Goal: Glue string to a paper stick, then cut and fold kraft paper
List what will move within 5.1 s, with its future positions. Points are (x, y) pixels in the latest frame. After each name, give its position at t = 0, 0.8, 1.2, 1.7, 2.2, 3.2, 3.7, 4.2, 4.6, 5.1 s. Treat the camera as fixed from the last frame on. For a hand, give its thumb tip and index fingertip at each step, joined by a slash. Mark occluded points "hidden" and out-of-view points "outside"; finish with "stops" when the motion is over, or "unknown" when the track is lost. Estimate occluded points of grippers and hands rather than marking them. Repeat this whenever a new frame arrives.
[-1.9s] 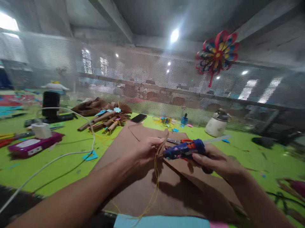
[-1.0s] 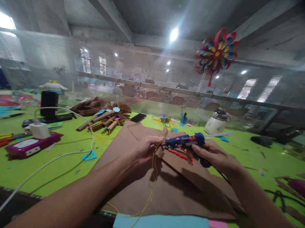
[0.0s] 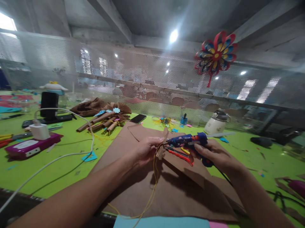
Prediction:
blue hot glue gun: (192, 141) (193, 140) (193, 141) (196, 133) (187, 149) (192, 151) stops
folded brown kraft paper stick: (161, 146) (161, 145) (162, 145) (161, 144) (163, 142) (163, 138) (162, 138) (161, 138) (160, 138) (163, 142)
left hand: (165, 141)/(168, 143) (166, 142)/(168, 144) (166, 143)/(168, 145) (164, 140)/(165, 144) (166, 140)/(166, 145) (168, 136)/(167, 141) (164, 134)/(165, 144) (164, 134)/(165, 143) (160, 131)/(159, 138) (168, 137)/(167, 143)
right hand: (194, 147)/(195, 161) (195, 148)/(196, 162) (195, 148)/(196, 161) (195, 139)/(194, 150) (186, 146)/(183, 143) (165, 149)/(164, 143) (168, 147)/(162, 142) (166, 150)/(164, 140) (167, 150)/(163, 141) (166, 147)/(162, 142)

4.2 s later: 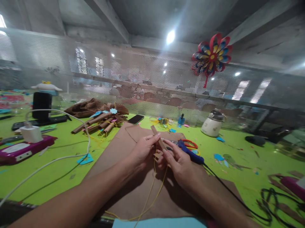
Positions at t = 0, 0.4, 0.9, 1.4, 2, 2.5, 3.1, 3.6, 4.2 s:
folded brown kraft paper stick: (159, 139) (157, 139) (161, 143) (161, 145) (161, 138) (168, 146) (171, 139) (169, 137) (166, 140)
yellow string: (154, 191) (151, 191) (152, 190) (153, 190) (157, 189) (152, 191) (140, 168) (165, 185) (162, 186)
left hand: (161, 135)/(163, 144) (157, 132)/(157, 139) (166, 138)/(165, 144) (163, 137)/(163, 141) (168, 142)/(169, 144) (168, 148)/(170, 164) (156, 126)/(168, 138) unknown
right hand: (163, 151)/(161, 141) (164, 151)/(160, 141) (164, 148)/(160, 143) (159, 154)/(159, 141) (163, 155)/(163, 138) (184, 144)/(178, 127) (180, 145)/(177, 144) (175, 146)/(173, 146) (163, 155)/(164, 153)

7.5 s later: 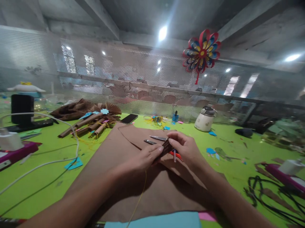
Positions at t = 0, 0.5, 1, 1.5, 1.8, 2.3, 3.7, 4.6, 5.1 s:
folded brown kraft paper stick: (163, 151) (161, 147) (161, 149) (160, 147) (161, 147) (161, 151) (149, 141) (148, 144) (148, 142)
yellow string: (143, 187) (134, 189) (134, 193) (132, 197) (135, 184) (134, 188) (140, 177) (140, 179) (145, 176)
left hand: (166, 152)/(168, 158) (165, 150)/(169, 148) (165, 151)/(166, 153) (161, 149)/(163, 157) (164, 148)/(166, 155) (165, 149)/(165, 161) (152, 142)/(154, 145) (153, 146)/(154, 146) (150, 144)/(153, 144)
right hand: (169, 141)/(167, 138) (166, 145)/(164, 144) (166, 148)/(163, 143) (164, 146)/(163, 141) (166, 146)/(163, 140) (162, 143)/(161, 141) (159, 104)/(160, 105) (151, 156)/(152, 167) (148, 183)/(156, 196)

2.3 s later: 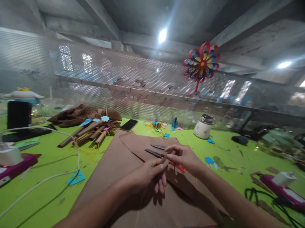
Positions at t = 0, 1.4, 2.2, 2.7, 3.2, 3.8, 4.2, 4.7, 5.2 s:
folded brown kraft paper stick: (164, 165) (152, 153) (152, 156) (151, 153) (154, 153) (149, 148) (148, 147) (153, 148) (156, 150)
yellow string: (140, 206) (143, 191) (144, 194) (149, 190) (153, 203) (154, 193) (154, 191) (155, 192) (156, 193)
left hand: (169, 164)/(169, 176) (155, 154)/(157, 157) (156, 158)/(157, 158) (153, 155)/(156, 156) (157, 156)/(158, 159) (156, 151)/(150, 154) (155, 151)/(150, 154) (159, 152)/(158, 155) (160, 155)/(157, 158)
right hand: (166, 157)/(165, 154) (161, 112)/(162, 113) (155, 169)/(156, 181) (153, 198)/(161, 213) unknown

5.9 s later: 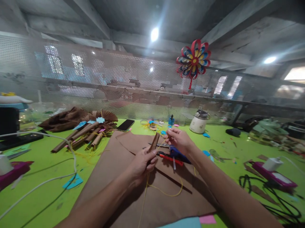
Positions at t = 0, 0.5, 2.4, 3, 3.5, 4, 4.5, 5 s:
folded brown kraft paper stick: (153, 146) (155, 145) (150, 144) (152, 144) (156, 153) (159, 151) (155, 146) (143, 138)
yellow string: (157, 188) (159, 188) (157, 184) (157, 184) (157, 185) (159, 185) (158, 184) (145, 183)
left hand: (160, 151)/(155, 154) (162, 151)/(159, 152) (158, 149)/(151, 152) (159, 151)/(153, 154) (159, 149)/(161, 158) (162, 152)/(163, 161) (158, 147)/(159, 155) (146, 138)/(149, 142)
right hand: (166, 130)/(168, 134) (175, 135)/(185, 144) (201, 127)/(203, 132) (162, 157)/(159, 160) (160, 143)/(157, 146) (165, 134)/(162, 135) (165, 141)/(159, 140) (150, 155)/(149, 144)

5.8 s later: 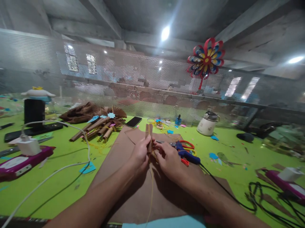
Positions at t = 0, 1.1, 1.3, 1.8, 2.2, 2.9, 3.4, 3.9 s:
folded brown kraft paper stick: (149, 137) (153, 143) (153, 143) (163, 146) (167, 148) (168, 149) (150, 124) (147, 123)
yellow string: (152, 179) (153, 181) (153, 180) (160, 182) (164, 183) (164, 185) (146, 173) (151, 178)
left hand: (153, 135)/(154, 140) (154, 139)/(158, 145) (154, 139)/(157, 146) (166, 145)/(165, 155) (171, 150)/(170, 160) (173, 157)/(173, 159) (151, 131)/(157, 125) (149, 127)/(153, 123)
right hand: (156, 153)/(153, 151) (155, 170)/(154, 171) (156, 175)/(154, 175) (170, 137)/(169, 138) (170, 139)/(171, 140) (172, 139)/(171, 139) (182, 135)/(182, 137) (158, 215)/(150, 218)

